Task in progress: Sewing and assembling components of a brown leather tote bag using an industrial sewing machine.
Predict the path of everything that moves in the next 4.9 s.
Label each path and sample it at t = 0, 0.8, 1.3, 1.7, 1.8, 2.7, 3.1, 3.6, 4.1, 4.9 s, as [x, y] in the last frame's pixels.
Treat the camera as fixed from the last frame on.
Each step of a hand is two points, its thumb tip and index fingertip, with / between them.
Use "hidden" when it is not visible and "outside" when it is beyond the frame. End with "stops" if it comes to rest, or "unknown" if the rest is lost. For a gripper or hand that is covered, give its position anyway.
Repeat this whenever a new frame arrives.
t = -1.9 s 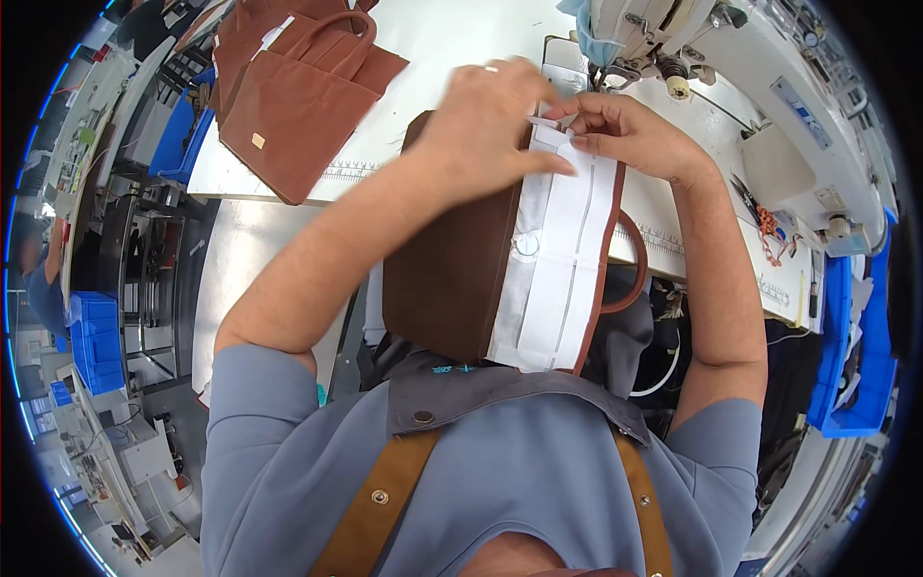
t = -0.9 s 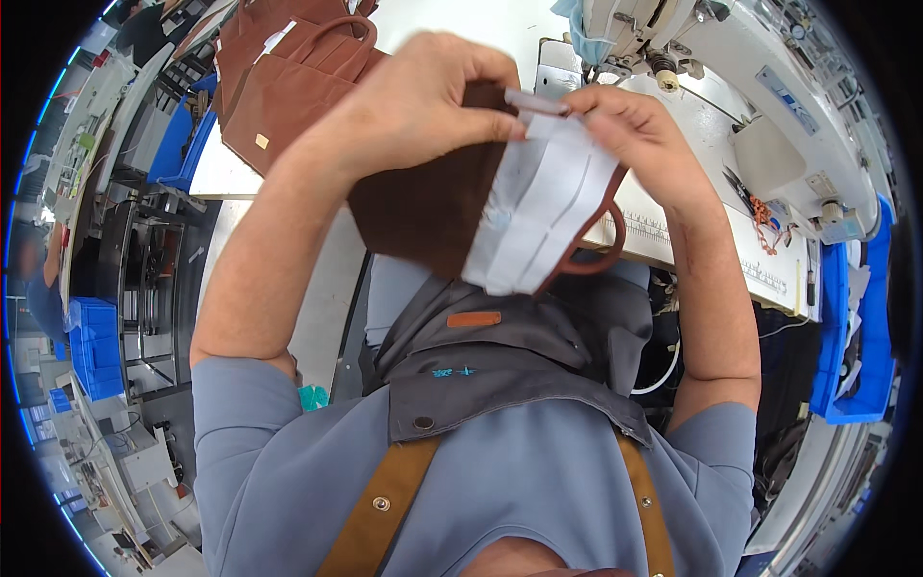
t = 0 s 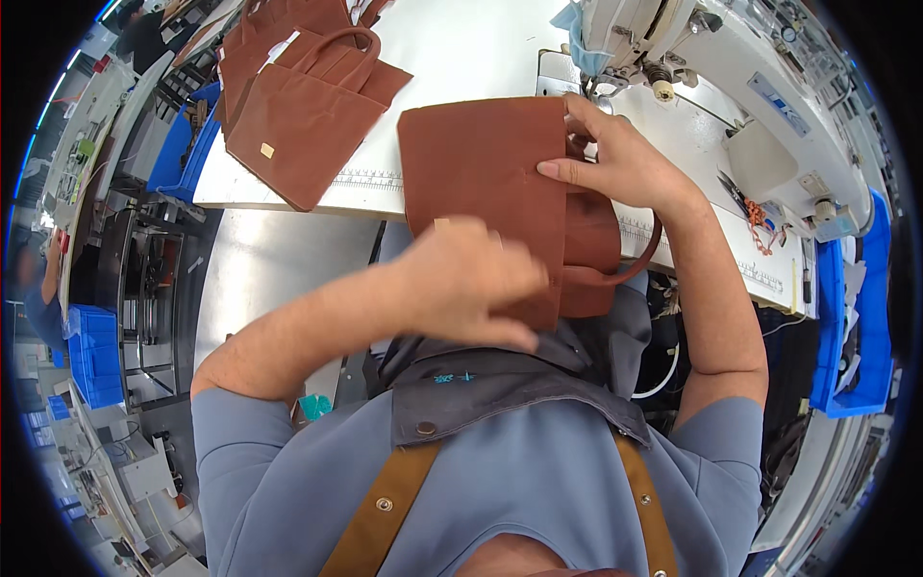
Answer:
brown leather tote panel with white backing and dark lining: [508, 202] [530, 234] [521, 224] [537, 232] [537, 234] [550, 241] [542, 251] [556, 225] [557, 234] [559, 218]
left hand: [514, 336]/[527, 280] [512, 182]/[500, 169] [503, 173]/[474, 155] [539, 182]/[526, 177] [537, 185]/[526, 183] [542, 204]/[534, 195] [545, 217]/[529, 209] [565, 185]/[552, 163] [567, 116]/[563, 109] [572, 94]/[549, 91]
right hand: [541, 167]/[547, 124] [564, 185]/[567, 166] [577, 181]/[584, 159] [585, 201]/[596, 177] [586, 205]/[598, 181] [595, 217]/[608, 203] [602, 218]/[610, 211] [604, 189]/[615, 180] [616, 141]/[597, 129] [619, 131]/[602, 117]

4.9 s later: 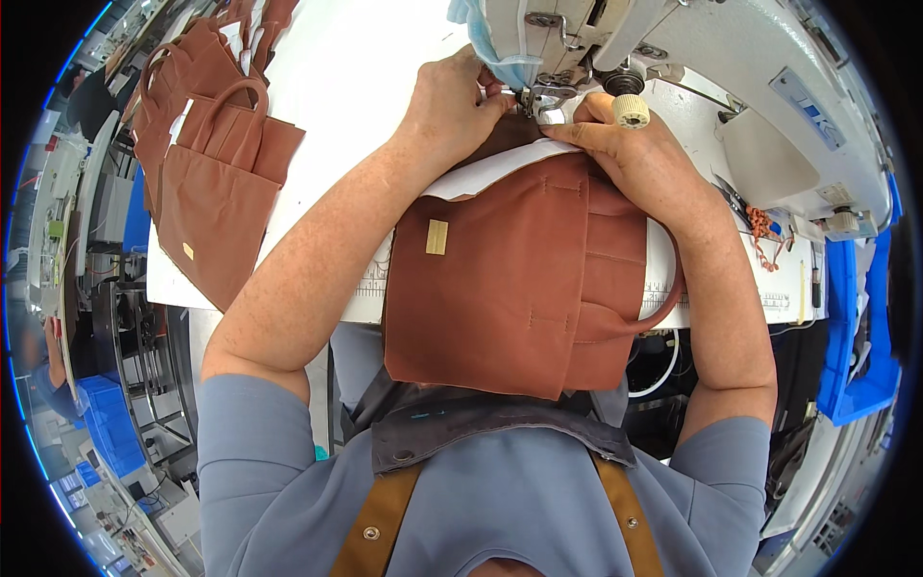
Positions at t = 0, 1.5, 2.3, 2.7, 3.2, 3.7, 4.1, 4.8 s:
brown leather tote panel with white backing and dark lining: [512, 267] [510, 270] [507, 271] [503, 267] [491, 262] [439, 205] [418, 155] [418, 152]
left hand: [514, 99]/[483, 100] [509, 150]/[525, 131] [502, 152]/[519, 133] [503, 149]/[522, 130] [494, 142]/[518, 126] [501, 152]/[502, 116] [487, 126]/[503, 107] [495, 156]/[513, 113]
right hand: [578, 145]/[554, 128] [581, 140]/[553, 123] [576, 141]/[544, 125] [573, 134]/[555, 118] [569, 133]/[554, 124] [563, 165]/[549, 142] [551, 175]/[547, 155] [549, 174]/[545, 153]

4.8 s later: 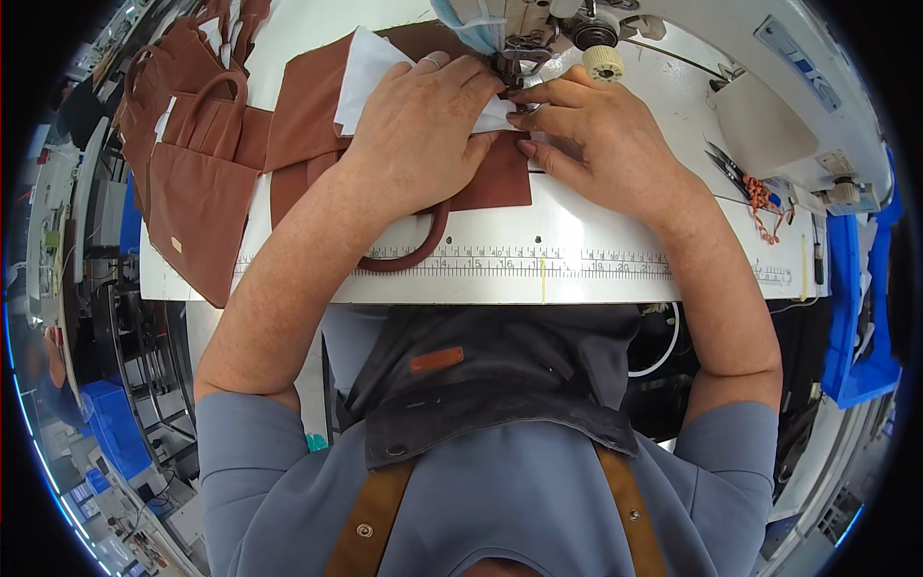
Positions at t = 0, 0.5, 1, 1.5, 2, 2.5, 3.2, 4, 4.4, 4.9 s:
brown leather tote panel with white backing and dark lining: [397, 130] [401, 127] [397, 115] [402, 108] [397, 103] [400, 88] [398, 99] [444, 184] [433, 181] [412, 266]
left hand: [477, 129]/[493, 85] [478, 141]/[491, 111] [476, 123]/[492, 104] [485, 109]/[492, 105] [490, 110]/[491, 101] [495, 92]/[494, 87] [497, 100]/[490, 95] [579, 181]/[571, 162] [578, 211]/[572, 196] [171, 123]/[191, 109]
right hand: [532, 145]/[528, 124] [534, 143]/[527, 123] [533, 128]/[533, 111] [526, 118]/[523, 103] [531, 120]/[530, 107] [544, 107]/[539, 89] [607, 30]/[579, 63] [559, 78]/[566, 91] [591, 149]/[589, 136] [577, 316]/[549, 305]

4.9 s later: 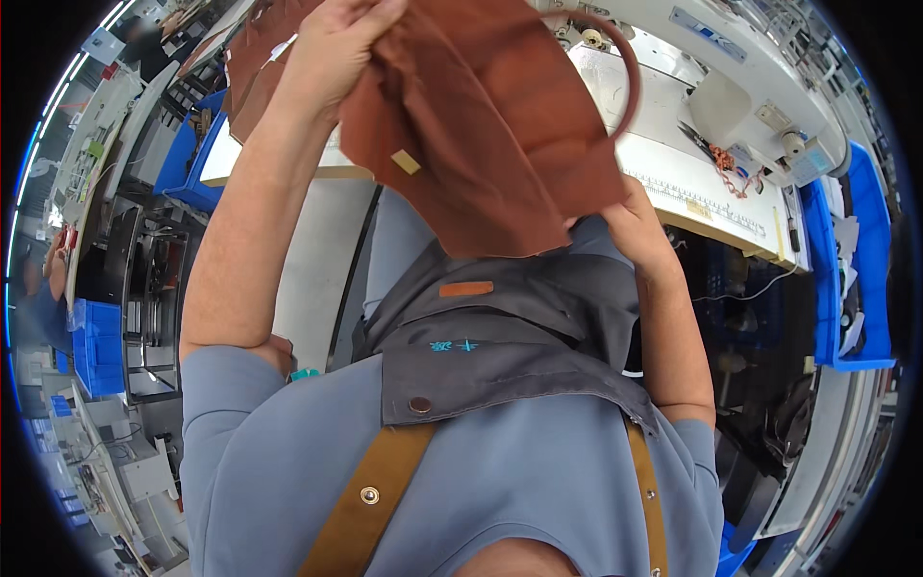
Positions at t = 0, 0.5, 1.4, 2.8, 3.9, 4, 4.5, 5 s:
brown leather tote panel with white backing and dark lining: [483, 123] [480, 171] [481, 163] [463, 159] [458, 139] [462, 152] [456, 157] [458, 176]
brown leather tote panel with handle and gold plate: [263, 79] [263, 79] [283, 105] [304, 78] [287, 93] stops
left hand: [379, 7]/[385, 10] [391, 129]/[387, 139] [273, 35]/[261, 47] [342, 28]/[322, 17] [504, 102]/[517, 72] [505, 152]/[542, 120] [492, 147]/[516, 137] [513, 172]/[516, 108]
right hand: [582, 189]/[562, 194] [586, 123]/[565, 122] [568, 112]/[553, 123] [540, 108]/[532, 116] [516, 121]/[504, 131] [506, 121]/[500, 133] [504, 136]/[490, 135] [505, 129]/[493, 129]

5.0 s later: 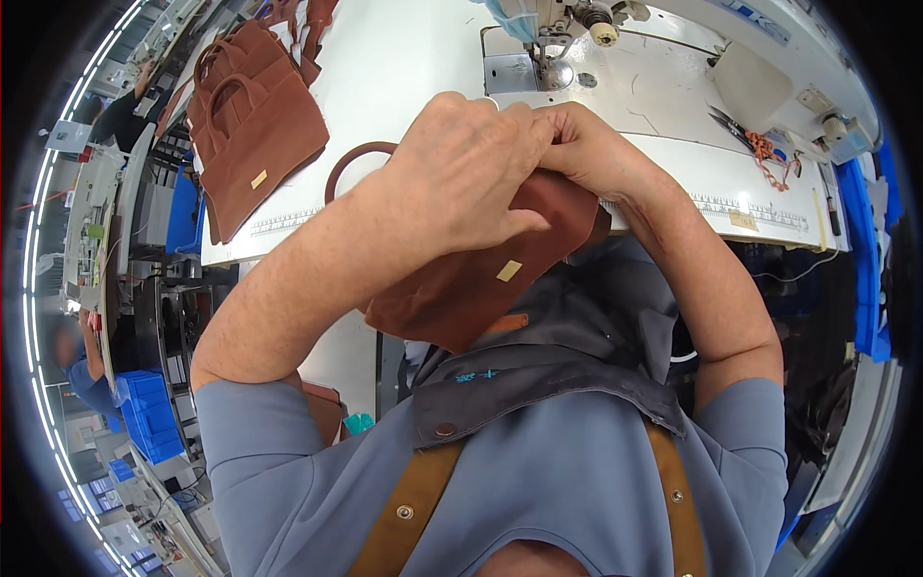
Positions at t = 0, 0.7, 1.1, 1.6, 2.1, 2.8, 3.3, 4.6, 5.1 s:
brown leather tote panel with white backing and dark lining: [469, 231] [470, 226] [467, 244] [480, 246] [475, 270] [479, 285] [439, 282] [444, 192] [443, 172]
left hand: [531, 216]/[520, 135] [458, 222]/[439, 214] [497, 151]/[471, 128] [487, 186]/[457, 179] [446, 218]/[424, 220] [442, 243]/[421, 246] [383, 229]/[385, 208] [517, 123]/[529, 118] [568, 234]/[555, 209]
right hand: [512, 158]/[498, 160] [502, 150]/[510, 153] [504, 156]/[502, 139] [506, 181]/[512, 179] [492, 222]/[510, 218] [492, 238]/[511, 235] [423, 235]/[449, 222] [532, 163]/[535, 153] [550, 176]/[544, 160]

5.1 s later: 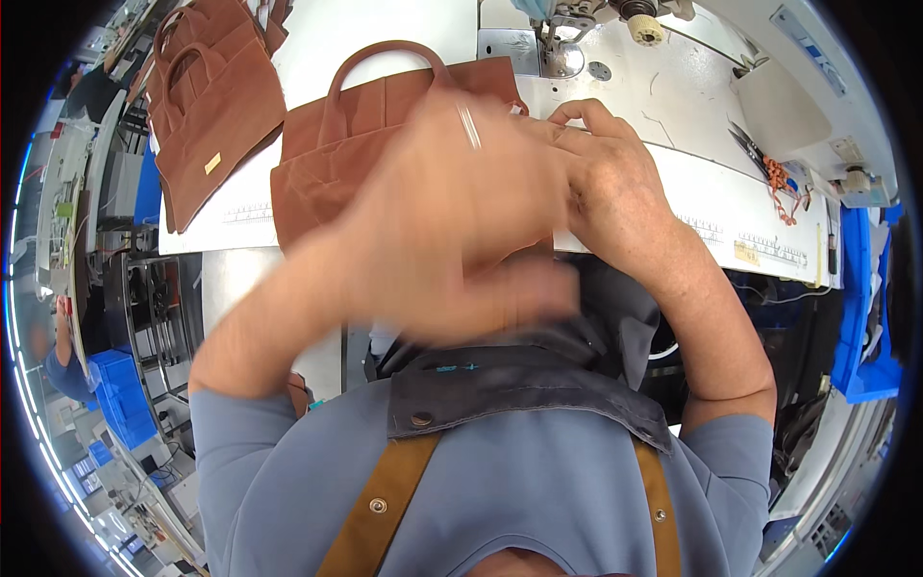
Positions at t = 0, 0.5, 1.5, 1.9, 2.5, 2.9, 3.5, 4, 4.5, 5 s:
brown leather tote panel with white backing and dark lining: [411, 166] [412, 179] [412, 173] [409, 176] [410, 178] [415, 174] [414, 181] [412, 179] [442, 143] [447, 112]
left hand: [560, 274]/[548, 241] [481, 190]/[480, 161] [471, 120]/[483, 112] [483, 128]/[507, 104] [487, 116]/[474, 95] [495, 118]/[493, 114] [493, 106]/[483, 98] [483, 154]/[494, 118] [514, 99]/[521, 64] [521, 79]/[524, 47]
right hand: [539, 178]/[535, 159] [524, 178]/[522, 152] [527, 180]/[523, 152] [528, 181]/[522, 156] [526, 183]/[519, 155] [526, 182]/[519, 153] [529, 181]/[522, 152] [528, 179]/[524, 150] [557, 126]/[550, 97] [555, 110]/[556, 81]

